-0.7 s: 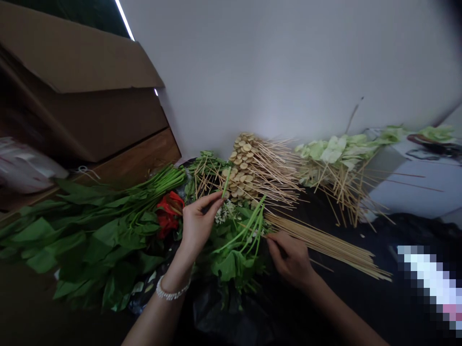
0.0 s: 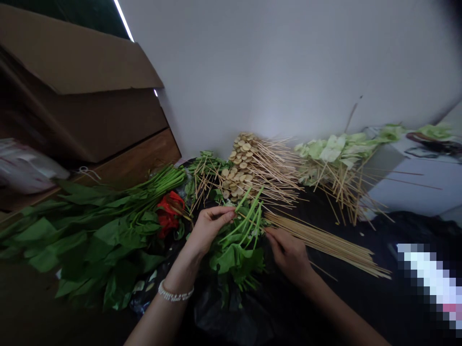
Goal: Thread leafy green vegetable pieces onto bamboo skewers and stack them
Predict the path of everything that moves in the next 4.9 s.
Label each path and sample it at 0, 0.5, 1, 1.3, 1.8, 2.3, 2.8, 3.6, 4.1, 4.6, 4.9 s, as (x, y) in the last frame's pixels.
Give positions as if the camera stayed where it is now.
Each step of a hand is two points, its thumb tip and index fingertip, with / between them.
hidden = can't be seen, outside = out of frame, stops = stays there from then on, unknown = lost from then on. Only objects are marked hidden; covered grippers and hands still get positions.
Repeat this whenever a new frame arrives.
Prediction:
leafy green stem: (241, 227) (242, 227) (242, 228) (242, 229) (241, 242) (243, 238) (244, 233) (244, 228) stops
leafy green stem: (231, 217) (232, 218) (233, 222) (237, 226) (236, 239) (238, 236) (239, 231) (240, 226) stops
leafy green stem: hidden hidden hidden hidden hidden (225, 213) (221, 208) (231, 216) (232, 217) (234, 221) (236, 222)
left hand: (237, 214)/(236, 210) (238, 216)/(236, 211) (240, 220)/(238, 217) (244, 223)/(243, 223) (230, 215)/(237, 214) (228, 211)/(232, 209) (224, 203)/(226, 202) (237, 214)/(239, 212) (237, 215)/(240, 214) (241, 219)/(240, 220) (243, 220)/(244, 219)
right hand: (269, 237)/(261, 231) (268, 237)/(261, 231) (267, 239)/(259, 232) (267, 240)/(258, 233) (272, 245)/(270, 253) (270, 244)/(269, 253) (268, 237)/(265, 240) (269, 235)/(262, 235) stops

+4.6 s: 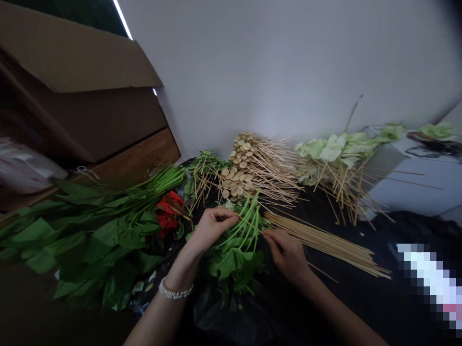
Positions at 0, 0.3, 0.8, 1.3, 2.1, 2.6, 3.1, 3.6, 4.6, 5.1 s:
bamboo skewer: (286, 246) (286, 246) (273, 229) (278, 188) (219, 155) (215, 168) (215, 172) stops
bamboo skewer: hidden hidden hidden hidden hidden hidden hidden (316, 239) (279, 237) (280, 236)
leafy green stem: (244, 230) (244, 229) (216, 205) (260, 124) (193, 130) (203, 153) (208, 154) (208, 154) hidden hidden
leafy green stem: (240, 228) (241, 227) (214, 203) (256, 119) (191, 128) (201, 152) (206, 153) (206, 153) hidden hidden
leafy green stem: (234, 221) (236, 223) (211, 201) (253, 116) (189, 126) (200, 150) (205, 151) (205, 151) hidden hidden
leafy green stem: hidden hidden hidden hidden hidden hidden hidden hidden (214, 253) (204, 230)
left hand: (241, 219)/(240, 220) (243, 220)/(244, 219) (229, 210)/(231, 205) (194, 195)/(197, 185) (216, 210)/(217, 205) (216, 210)/(217, 205) (216, 208)/(218, 205) (217, 203)/(219, 200) (214, 244)/(223, 247) (206, 226)/(210, 223)
right hand: (268, 238)/(260, 235) (267, 238)/(260, 235) (271, 235)/(265, 228) (310, 203)/(301, 201) (232, 168)/(226, 167) (222, 170)/(217, 167) (273, 211)/(268, 215) (299, 235)/(295, 238) (263, 231)/(251, 224) (266, 233)/(253, 225)

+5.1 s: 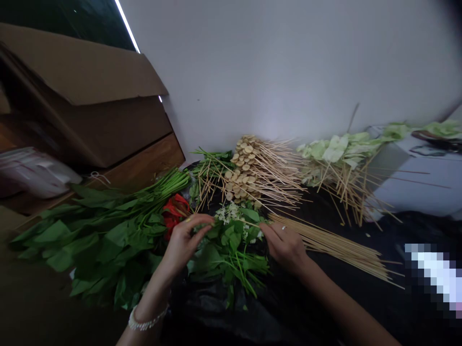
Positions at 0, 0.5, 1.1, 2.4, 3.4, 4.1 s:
bamboo skewer: (283, 236) (281, 237) (281, 239) (288, 248) (295, 242) (293, 241)
leafy green stem: (209, 231) (227, 224) (229, 223) (238, 230) (248, 220) (246, 219)
leafy green stem: hidden hidden hidden hidden (238, 262) (214, 215)
left hand: (210, 227)/(215, 224) (233, 218)/(232, 213) (235, 218)/(237, 216) (243, 225)/(240, 224) (241, 261)/(250, 267) (221, 215)/(222, 206)
right hand: (269, 234)/(257, 226) (269, 235)/(259, 224) (269, 234)/(258, 225) (268, 239)/(254, 228) (274, 225)/(266, 218) (272, 226)/(265, 219)

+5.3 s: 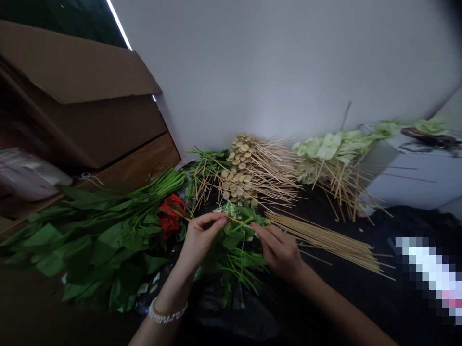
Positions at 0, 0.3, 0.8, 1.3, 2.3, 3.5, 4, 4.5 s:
bamboo skewer: (279, 240) (278, 240) (279, 241) (280, 243) (289, 236) (277, 239) stops
leafy green stem: (242, 234) (242, 233) (242, 234) (242, 235) (248, 212) (242, 231) stops
leafy green stem: (223, 227) (223, 227) (223, 227) (226, 229) (238, 209) (234, 226) (235, 230) (235, 230)
leafy green stem: hidden hidden hidden hidden (237, 254) (219, 216) (224, 222) (224, 223)
left hand: (229, 220)/(227, 216) (229, 219)/(227, 216) (227, 218)/(226, 215) (231, 221)/(229, 220) (243, 253)/(248, 251) (223, 216)/(225, 214) (227, 218)/(228, 216) (228, 219)/(228, 216)
right hand: (263, 237)/(251, 225) (263, 237)/(251, 224) (264, 236)/(250, 224) (263, 239)/(249, 226) (274, 220)/(265, 212) (261, 236)/(250, 225) stops

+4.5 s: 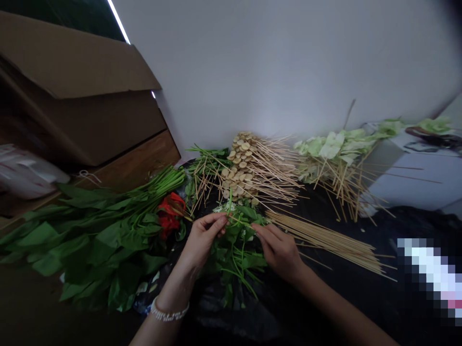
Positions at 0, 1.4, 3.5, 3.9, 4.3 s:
bamboo skewer: (279, 241) (279, 242) (290, 237) (285, 238) (279, 240)
leafy green stem: (243, 234) (243, 234) (246, 214) (243, 223) (243, 230)
leafy green stem: (235, 230) (235, 230) (238, 212) (235, 221) (236, 228)
leafy green stem: (224, 223) (224, 223) (239, 216) (235, 219) (233, 227)
leafy green stem: hidden hidden (235, 263) (213, 220) (223, 222)
left hand: (229, 219)/(229, 216) (227, 218)/(228, 216) (241, 269)/(240, 274) (217, 214)/(216, 211) (229, 214)/(228, 212)
right hand: (262, 236)/(250, 225) (263, 236)/(250, 226) (270, 224)/(262, 216) (268, 229)/(259, 218) (264, 236)/(251, 225)

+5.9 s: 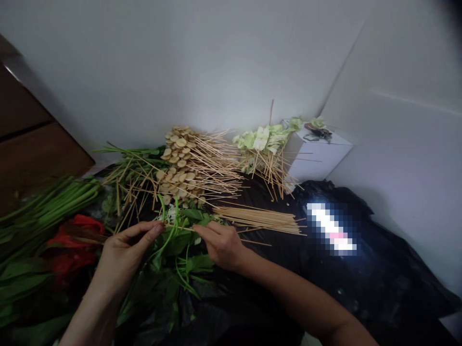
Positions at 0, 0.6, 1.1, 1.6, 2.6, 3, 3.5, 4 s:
bamboo skewer: (218, 235) (219, 237) (231, 232) (231, 232) (218, 236) (219, 237) (216, 235) (216, 228)
leafy green stem: (183, 236) (183, 238) (188, 222) (188, 226) (180, 238) (179, 239) (179, 235) (183, 225)
leafy green stem: (177, 235) (179, 237) (181, 221) (181, 226) (172, 239) (173, 239) (173, 234) (177, 224)
leafy green stem: (172, 235) (174, 235) (181, 221) (179, 228) (170, 236) (170, 236) (170, 232) (175, 220)
leafy green stem: (160, 230) (166, 232) (169, 227) (166, 235) (163, 240) (164, 240) (165, 234) (170, 221)
leafy green stem: hidden hidden hidden (184, 285) (153, 236) (157, 236) (158, 231) (164, 220)
left hand: (166, 228)/(162, 223) (173, 231)/(170, 228) (176, 252)/(180, 251) (184, 291)/(190, 293) (153, 234)/(154, 228) (155, 232)/(157, 226) (159, 228)/(158, 223) (170, 219)/(162, 215)
right hand: (205, 238)/(192, 228) (202, 240)/(191, 230) (213, 223)/(204, 216) (212, 229)/(201, 221) (209, 237)/(191, 229) (210, 238)/(190, 231) (207, 237)/(191, 228) (208, 234)/(194, 222)

